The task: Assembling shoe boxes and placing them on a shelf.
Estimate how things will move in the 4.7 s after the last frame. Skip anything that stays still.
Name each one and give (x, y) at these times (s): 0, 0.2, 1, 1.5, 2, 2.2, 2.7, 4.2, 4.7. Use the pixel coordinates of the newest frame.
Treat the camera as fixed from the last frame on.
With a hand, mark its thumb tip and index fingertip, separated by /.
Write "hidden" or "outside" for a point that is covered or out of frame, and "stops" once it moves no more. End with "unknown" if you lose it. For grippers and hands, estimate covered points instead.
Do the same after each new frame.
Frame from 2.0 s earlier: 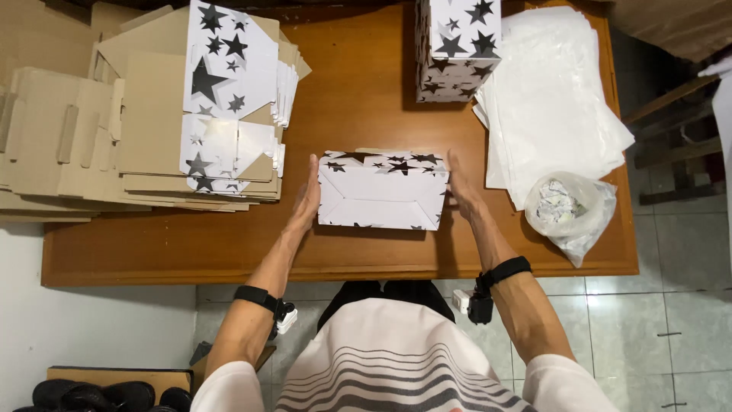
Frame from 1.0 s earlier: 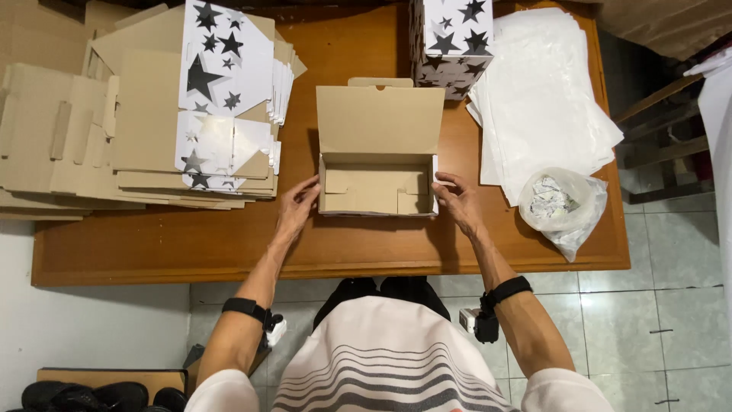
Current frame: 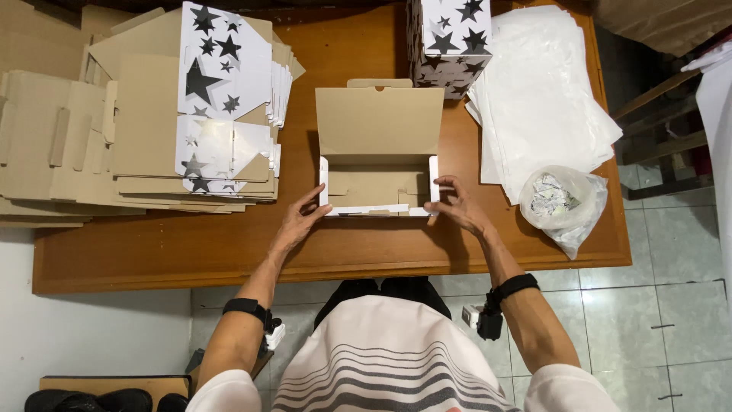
white shoe box with black stars: (379, 167) (379, 167) (379, 188) stops
left hand: (331, 209)/(324, 186) (331, 209)/(325, 186) (326, 213)/(325, 184) (355, 228)/(348, 189) (362, 223)/(363, 193) (361, 223)/(365, 196) (361, 220)/(365, 200) (371, 228)/(375, 207) (373, 231)/(376, 208)
right hand: (428, 205)/(436, 180) (444, 175)/(447, 147) (442, 178)/(433, 167) (394, 233)/(396, 194) (394, 224)/(394, 196) (393, 227)/(393, 200) (398, 221)/(396, 200) (390, 236)/(380, 221) (391, 235)/(381, 226)

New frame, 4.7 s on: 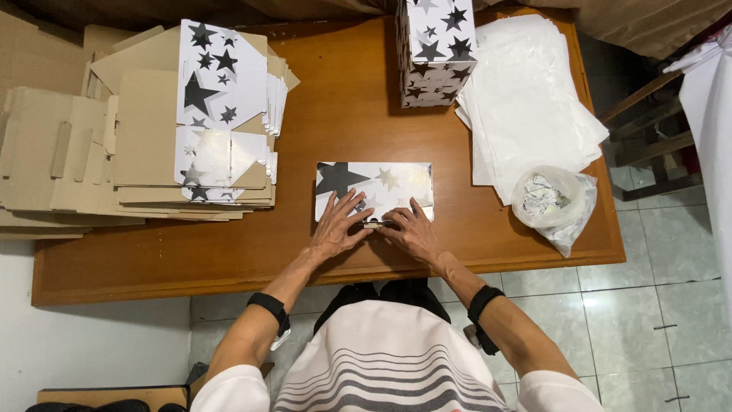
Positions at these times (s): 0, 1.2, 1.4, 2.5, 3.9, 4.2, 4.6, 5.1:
white shoe box with black stars: (374, 191) (377, 189) (379, 188) (372, 188) (377, 178) (377, 177) (378, 172) (372, 168)
left hand: (371, 235)/(373, 212) (375, 224)/(381, 200) (375, 223)/(381, 199) (381, 220)/(336, 182) (336, 205)/(321, 192) (320, 200)/(312, 194) (317, 201)/(306, 189) (350, 235)/(350, 212)
right hand: (388, 239)/(378, 230) (388, 224)/(381, 205) (392, 226)/(384, 205) (414, 234)/(398, 177) (414, 166)/(434, 139) (423, 189)/(436, 166) (440, 186)/(448, 169) (492, 177)/(501, 162)

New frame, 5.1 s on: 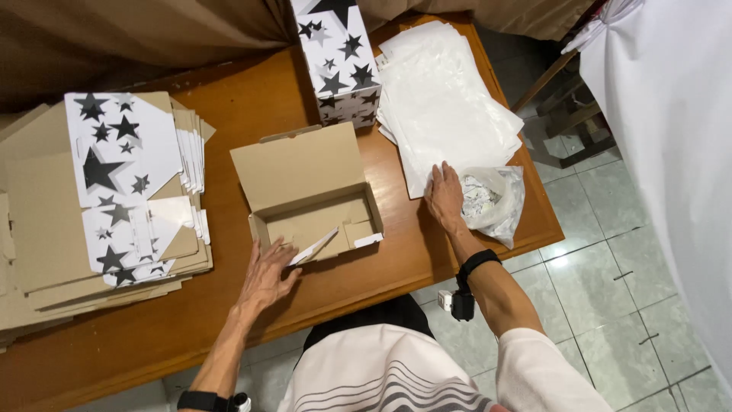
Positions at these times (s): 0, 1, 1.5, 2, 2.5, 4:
white shoe box with black stars: (309, 200) (315, 205) (312, 204) (326, 205) (326, 203) (321, 201)
white tissue paper sheet: (446, 105) (438, 111) (330, 192) (329, 195) (328, 199) (320, 197)
left hand: (300, 272)/(296, 248) (310, 268)/(310, 256) (285, 226)/(279, 212) (290, 204)/(289, 197) (293, 205)/(285, 187) (291, 210)/(280, 194)
right hand: (431, 182)/(436, 165) (416, 151)/(418, 142) (319, 237)/(313, 227) (306, 230)/(306, 221) (320, 232)/(322, 224) (357, 230)/(347, 215)

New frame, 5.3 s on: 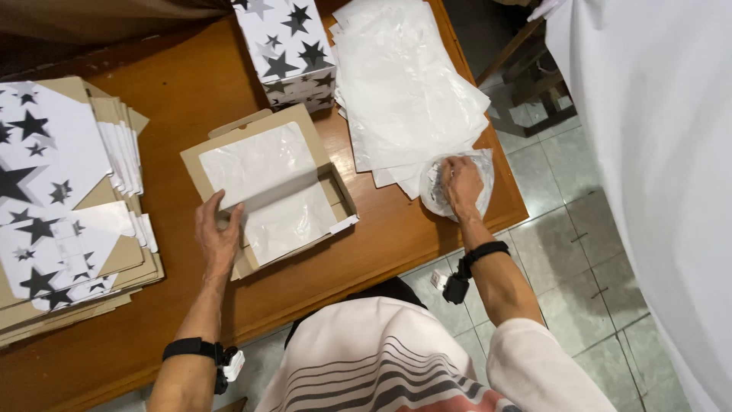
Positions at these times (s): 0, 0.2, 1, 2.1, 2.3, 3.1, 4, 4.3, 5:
white shoe box with black stars: (272, 195) (276, 195) (275, 198) (267, 200) (263, 199) (260, 204) (266, 204) (267, 200) (275, 221)
white tissue paper sheet: (269, 191) (269, 191) (266, 199) (274, 227) (275, 229) (263, 233) (263, 233) (263, 233) hidden
left hand: (243, 208)/(223, 192) (246, 207)/(226, 192) (238, 211)/(219, 198) (292, 245)/(291, 239) (291, 242)/(288, 241) (231, 271)/(196, 256) (234, 269)/(226, 250) (225, 263)/(227, 249) (231, 270)/(204, 243)
right hand: (444, 163)/(448, 162) (430, 149)/(436, 156) (300, 169)/(309, 142) (323, 216)/(323, 200) (321, 209)/(323, 195) (324, 233)/(329, 196) (336, 221)/(333, 211) (327, 197)/(329, 169) (337, 191)/(329, 184)

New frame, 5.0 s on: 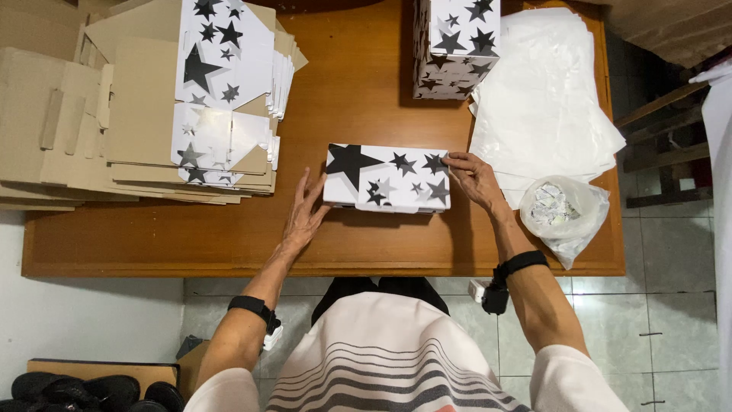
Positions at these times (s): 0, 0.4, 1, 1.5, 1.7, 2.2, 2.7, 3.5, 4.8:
white shoe box with black stars: (387, 179) (386, 183) (386, 182) (388, 183) (388, 183) (387, 181) (387, 181) (375, 176) (139, 302)
left hand: (332, 207)/(321, 174) (351, 225)/(353, 191) (363, 217)/(368, 194) (362, 219)/(371, 200) (362, 219)/(371, 200) (362, 218)/(371, 199) (363, 218)/(371, 199) (343, 202)/(352, 187) (261, 371)/(197, 376)
right hand: (451, 172)/(445, 164) (407, 224)/(411, 191) (411, 217)/(411, 197) (402, 227)/(399, 211) (395, 228)/(385, 215) (393, 228)/(387, 216) (393, 227)/(389, 212) (413, 180)/(425, 152) unknown

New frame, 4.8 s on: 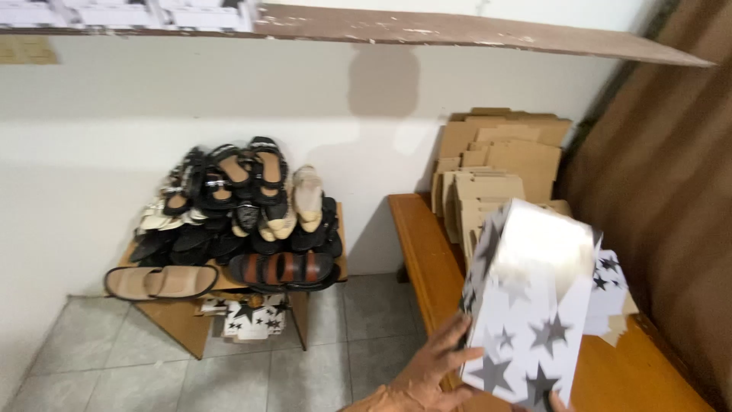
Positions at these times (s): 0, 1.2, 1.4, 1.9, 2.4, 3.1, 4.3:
white shoe box with black stars: (530, 303) outside outside outside outside hidden hidden
left hand: (474, 394)/(482, 348) outside outside outside outside (588, 218)/(605, 199) outside

